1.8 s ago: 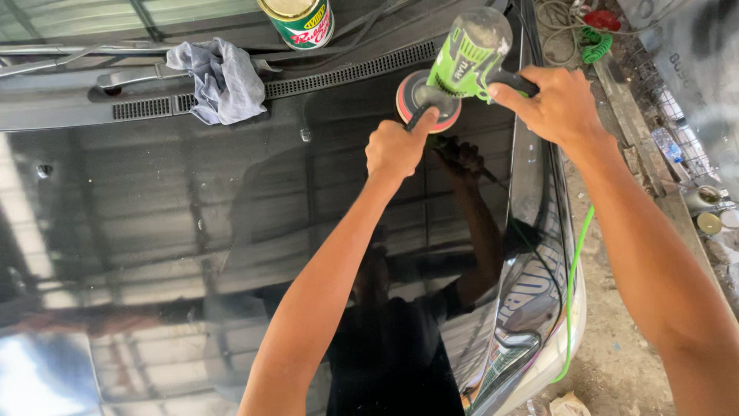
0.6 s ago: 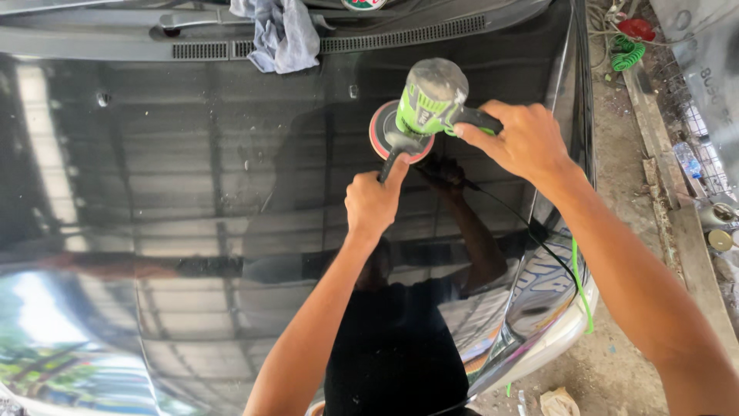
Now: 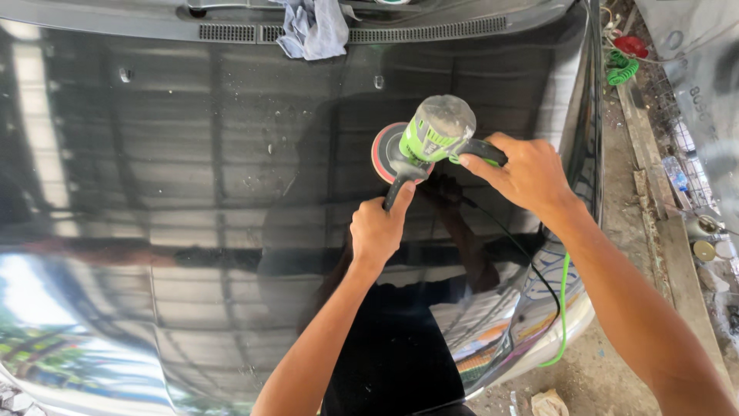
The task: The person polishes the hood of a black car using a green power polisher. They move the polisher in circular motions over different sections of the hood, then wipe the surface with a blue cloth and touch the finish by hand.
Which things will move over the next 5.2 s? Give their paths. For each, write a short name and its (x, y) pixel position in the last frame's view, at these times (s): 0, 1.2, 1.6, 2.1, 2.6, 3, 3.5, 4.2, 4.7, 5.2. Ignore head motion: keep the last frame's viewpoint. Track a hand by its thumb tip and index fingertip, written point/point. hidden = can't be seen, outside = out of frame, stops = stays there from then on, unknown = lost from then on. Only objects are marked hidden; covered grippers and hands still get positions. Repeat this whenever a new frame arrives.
green power polisher: (430, 139) (443, 252) (454, 200) (447, 70) (471, 30) (488, 45) (411, 83) (350, 91) (404, 116) (427, 116)
left hand: (413, 184)/(398, 221) (424, 304)/(408, 329) (439, 246)/(421, 276) (431, 115)/(416, 160) (450, 76)/(428, 121) (466, 89)/(443, 131) (398, 131)/(385, 179) (341, 142)/(336, 189) (390, 163)/(376, 205) (391, 151)/(357, 176)
right hand: (463, 161)/(484, 150) (481, 283)/(496, 264) (494, 227)/(515, 217) (479, 94)/(505, 87) (500, 60)/(532, 60) (515, 73)/(542, 73) (444, 106)/(473, 100) (384, 115)/(418, 105) (437, 140)/(470, 138) (445, 152)/(467, 162)

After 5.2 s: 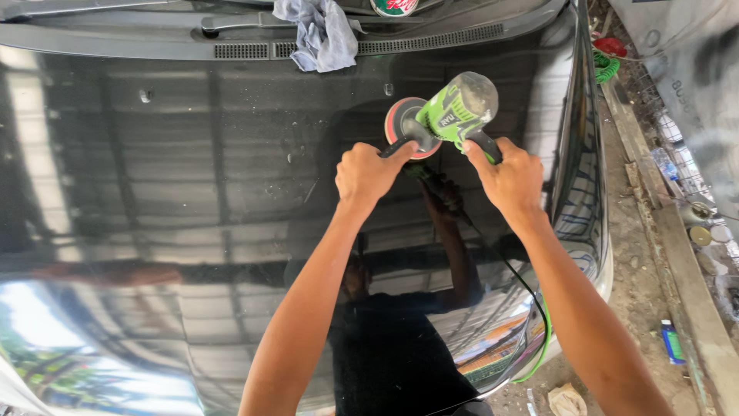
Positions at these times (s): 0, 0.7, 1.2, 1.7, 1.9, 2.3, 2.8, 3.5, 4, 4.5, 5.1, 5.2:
green power polisher: (448, 114) (427, 109) (531, 124) (467, 127) (432, 128) (365, 138) (344, 169) (466, 163) (553, 170) (491, 180) (378, 191) (362, 198)
left hand: (415, 149)/(382, 175) (391, 142)/(355, 172) (491, 144)/(442, 154) (431, 155)/(387, 178) (398, 159)/(355, 186) (335, 174)/(298, 212) (317, 209)/(281, 249) (433, 197)/(391, 226) (516, 194)/(465, 207) (457, 212)/(412, 238) (352, 231)/(318, 267) (336, 239)/(304, 276)
right hand: (467, 146)/(486, 155) (441, 143)/(470, 157) (537, 158)/(551, 176) (478, 163)/(497, 177) (444, 164)/(470, 181) (384, 173)/(417, 186) (364, 204)/(401, 212) (479, 199)/(511, 217) (561, 206)/(581, 222) (503, 216)/(524, 227) (399, 226)/(432, 237) (383, 231)/(418, 238)

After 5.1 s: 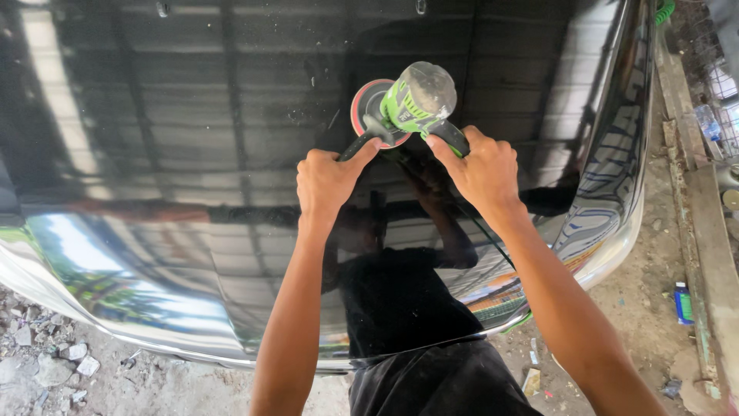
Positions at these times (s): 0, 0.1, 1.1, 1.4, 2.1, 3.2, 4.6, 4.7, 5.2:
green power polisher: (410, 103) (393, 110) (553, 135) (598, 149) (493, 166) (467, 203) (466, 235) (443, 236) (397, 262)
left hand: (381, 146)/(345, 183) (364, 153)/(330, 192) (515, 168)/(460, 193) (558, 174)/(497, 187) (456, 198)/(416, 226) (436, 239)/(399, 271) (430, 266)/(396, 282) (408, 266)/(371, 286) (365, 299)/(335, 326)
right hand: (429, 141)/(462, 156) (413, 145)/(448, 157) (560, 174)/(583, 197) (603, 190)/(617, 203) (509, 204)/(525, 210) (490, 241)/(509, 242) (483, 272)/(501, 278) (462, 273)/(483, 278) (417, 299)/(445, 305)

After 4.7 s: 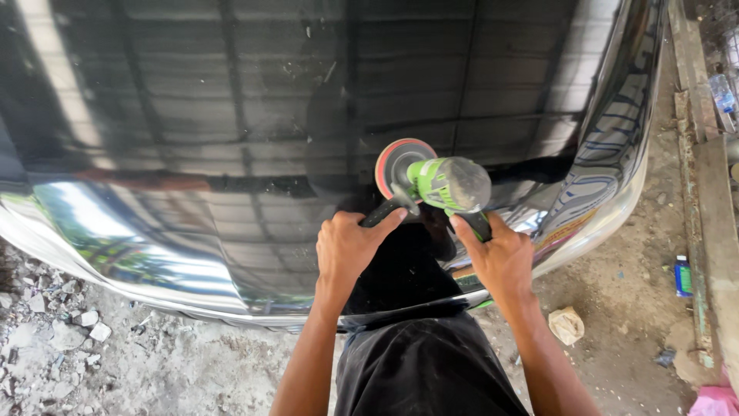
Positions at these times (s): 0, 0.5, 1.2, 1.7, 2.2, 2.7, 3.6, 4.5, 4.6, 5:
green power polisher: (438, 184) (391, 210) (522, 214) (546, 232) (431, 245) (403, 257) (532, 270) (435, 281) (460, 283) (538, 267)
left hand: (402, 212)/(366, 235) (359, 244)/(330, 272) (487, 239)/(441, 257) (511, 251)/(465, 264) (394, 271)/(358, 291) (368, 287)/(332, 307) (493, 287)/(449, 293) (402, 306)/(368, 319) (425, 306)/(389, 318) (506, 292)/(467, 301)
right hand: (456, 220)/(476, 227) (411, 245)/(439, 253) (536, 254)/(547, 260) (553, 269)/(563, 270) (445, 283)/(463, 285) (419, 294)/(444, 283) (536, 307)/(547, 302) (451, 323)/(468, 315) (474, 326)/(490, 311) (549, 306)/(560, 305)

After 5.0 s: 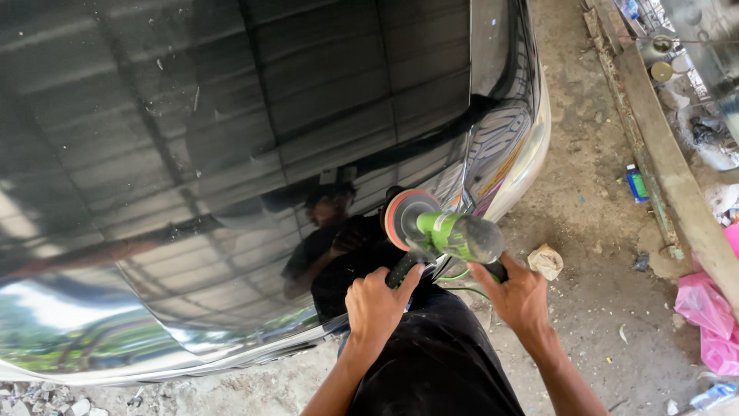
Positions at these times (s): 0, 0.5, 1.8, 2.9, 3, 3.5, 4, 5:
green power polisher: (450, 233) (470, 140) outside outside outside outside outside outside
left hand: (422, 269)/(391, 289) (444, 181)/(416, 211) outside outside outside outside outside (344, 15)/(331, 72)
right hand: (472, 267)/(486, 263) (497, 172)/(519, 174) outside outside outside outside outside outside

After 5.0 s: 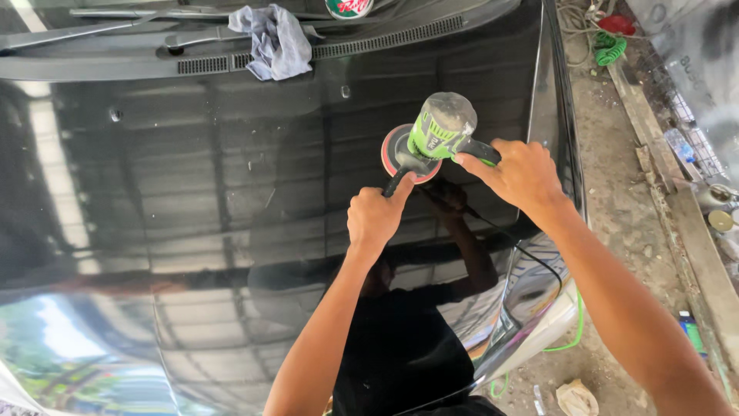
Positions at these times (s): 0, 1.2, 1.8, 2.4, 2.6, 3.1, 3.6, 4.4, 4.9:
green power polisher: (434, 135) (431, 407) (336, 340) (319, 226) (320, 190) (325, 119) (321, 103) (310, 273) (314, 354)
left hand: (414, 180)/(391, 214) outside (315, 392)/outside (294, 274)/(290, 305) (296, 234)/(292, 272) (303, 167)/(298, 205) (300, 148)/(287, 188) (289, 325)/(284, 353) (291, 409)/outside
right hand: (461, 161)/(502, 168) outside (367, 373)/(404, 367) (349, 255)/(392, 256) (350, 219)/(390, 220) (351, 148)/(388, 148) (348, 132)/(387, 138) (339, 302)/(377, 301) (345, 387)/(376, 379)

